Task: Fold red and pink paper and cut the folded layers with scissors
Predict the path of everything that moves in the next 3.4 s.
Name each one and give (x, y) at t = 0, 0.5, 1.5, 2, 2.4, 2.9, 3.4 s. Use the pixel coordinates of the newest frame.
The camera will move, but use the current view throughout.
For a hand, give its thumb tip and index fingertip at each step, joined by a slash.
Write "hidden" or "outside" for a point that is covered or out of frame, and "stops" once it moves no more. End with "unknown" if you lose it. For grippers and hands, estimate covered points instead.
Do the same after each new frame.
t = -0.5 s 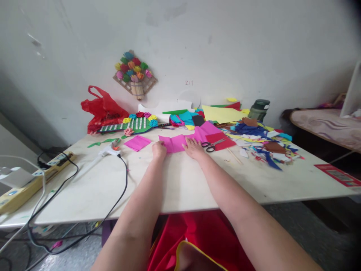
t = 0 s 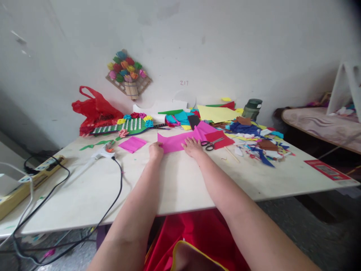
red paper sheet: (219, 139) (219, 139) (213, 124) (170, 135) (164, 142) (166, 142) (169, 143)
left hand: (159, 150)/(163, 144) (161, 147)/(163, 143) (162, 147)/(163, 143) (157, 137)/(161, 145) (161, 143)/(161, 146) (161, 145)/(160, 146) (162, 147)/(162, 146)
right hand: (182, 143)/(185, 138) (190, 139)/(190, 138) (200, 129)/(209, 120) (168, 150)/(160, 143) (168, 154)/(163, 152) (181, 144)/(185, 139) (183, 146)/(182, 137)

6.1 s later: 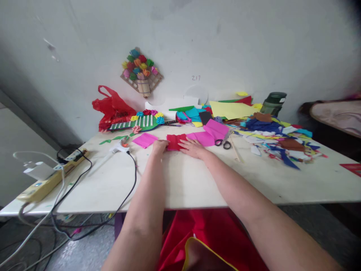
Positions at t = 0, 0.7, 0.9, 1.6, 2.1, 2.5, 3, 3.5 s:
right hand: (180, 149)/(178, 143) (179, 149)/(179, 143) (180, 147)/(179, 143) (181, 147)/(180, 143) (184, 144)/(183, 142) (185, 144)/(185, 139) (171, 147)/(170, 141) (169, 149)/(170, 142)

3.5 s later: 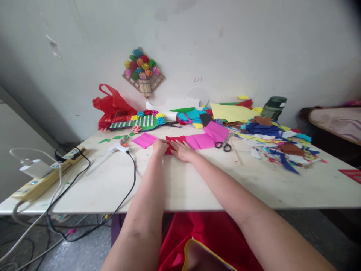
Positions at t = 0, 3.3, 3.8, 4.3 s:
long pink paper strip: (199, 141) hidden (205, 137) (205, 137)
red paper sheet: (175, 143) hidden (180, 135) (180, 135)

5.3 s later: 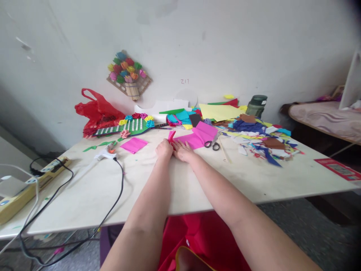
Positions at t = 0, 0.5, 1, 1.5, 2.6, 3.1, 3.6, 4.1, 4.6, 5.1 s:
red paper sheet: (171, 138) (171, 138) (171, 139) (171, 139) (170, 137) (169, 136) (169, 136) (166, 136) stops
black-handled scissors: (213, 143) (213, 143) (213, 143) (210, 143) (216, 127) (193, 137) (191, 135) (187, 136) (188, 143) (200, 134)
left hand: (170, 143)/(168, 143) (171, 143)/(168, 145) (172, 142)/(169, 143) (171, 142)/(169, 144) (170, 139)/(169, 140) (169, 139)/(168, 139) (169, 139)/(168, 140) (166, 138)/(165, 139) stops

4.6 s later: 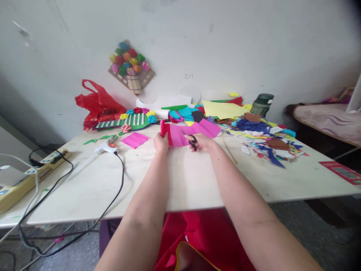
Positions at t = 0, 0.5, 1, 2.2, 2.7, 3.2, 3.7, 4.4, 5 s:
red paper sheet: (166, 132) (166, 132) (165, 131) (161, 130) (159, 131) stops
black-handled scissors: (190, 140) (203, 131) (198, 139) (181, 146) (179, 145) stops
right hand: (184, 135)/(188, 142) (200, 128)/(200, 133) (190, 138)/(194, 141) (177, 138)/(178, 150) (176, 138)/(176, 148) stops

